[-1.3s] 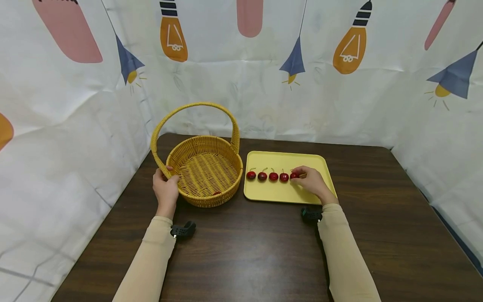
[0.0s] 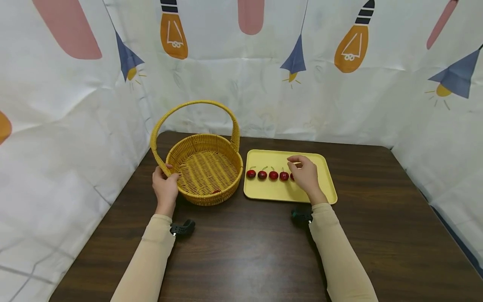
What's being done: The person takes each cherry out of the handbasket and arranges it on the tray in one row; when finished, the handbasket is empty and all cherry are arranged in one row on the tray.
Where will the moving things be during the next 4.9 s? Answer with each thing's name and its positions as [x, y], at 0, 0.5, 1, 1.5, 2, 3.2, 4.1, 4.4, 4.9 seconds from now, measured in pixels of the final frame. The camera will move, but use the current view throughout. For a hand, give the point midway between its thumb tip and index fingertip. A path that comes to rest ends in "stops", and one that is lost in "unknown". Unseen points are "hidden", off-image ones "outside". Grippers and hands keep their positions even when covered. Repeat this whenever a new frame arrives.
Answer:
bright red cherry: [217, 192] [217, 192] [217, 192] hidden hidden hidden [201, 190] [200, 186] [200, 186]
right hand: [283, 162] [252, 168] [218, 175] [204, 183] [201, 193] [202, 196] [195, 196] [191, 189] [190, 188]

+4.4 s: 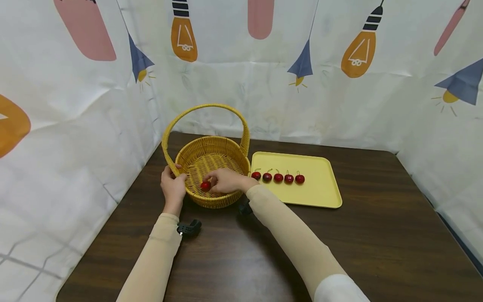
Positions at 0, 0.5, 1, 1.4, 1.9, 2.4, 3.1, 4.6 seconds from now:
bright red cherry: [206, 186] [206, 186] [208, 181] [224, 175] [252, 167] [287, 160] [313, 165] [315, 187]
right hand: [198, 189] [196, 188] [198, 186] [211, 178] [239, 169] [278, 159] [303, 164] [306, 188]

